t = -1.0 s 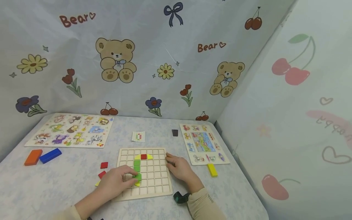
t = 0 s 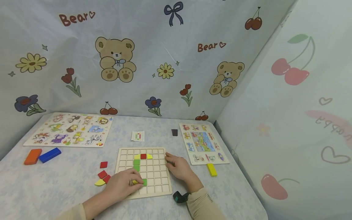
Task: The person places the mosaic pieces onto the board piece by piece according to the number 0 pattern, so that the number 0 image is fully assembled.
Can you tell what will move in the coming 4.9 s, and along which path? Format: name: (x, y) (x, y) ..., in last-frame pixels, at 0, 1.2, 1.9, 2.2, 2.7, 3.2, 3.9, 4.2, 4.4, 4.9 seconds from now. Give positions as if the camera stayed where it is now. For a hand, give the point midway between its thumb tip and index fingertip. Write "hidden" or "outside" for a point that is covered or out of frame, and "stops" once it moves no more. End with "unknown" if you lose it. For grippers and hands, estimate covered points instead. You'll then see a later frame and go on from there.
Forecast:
red square tile: (103, 164) (103, 164) (104, 164) (105, 164) (120, 160) (145, 158) (150, 162) stops
left hand: (145, 187) (104, 159) (105, 165) (105, 163) (121, 160) (147, 156) (151, 162) (146, 160) (129, 159) (104, 172)

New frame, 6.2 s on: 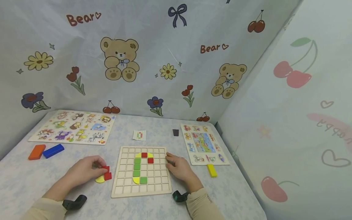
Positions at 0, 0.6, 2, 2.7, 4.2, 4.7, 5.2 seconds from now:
red square tile: (106, 169) (107, 166) (151, 167) stops
left hand: (108, 169) (109, 165) (152, 165) (139, 162) (111, 174) (111, 174) (110, 169)

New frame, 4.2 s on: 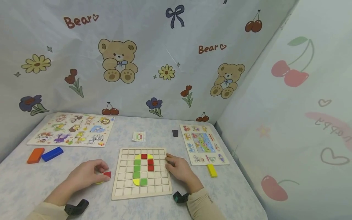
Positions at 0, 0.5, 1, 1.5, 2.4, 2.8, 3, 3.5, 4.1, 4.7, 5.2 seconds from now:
red square tile: (107, 175) (108, 174) (108, 172) (117, 168) (152, 174) stops
left hand: (111, 176) (111, 176) (110, 171) (119, 167) (154, 173) (154, 175) (152, 175) (108, 168) (103, 180) stops

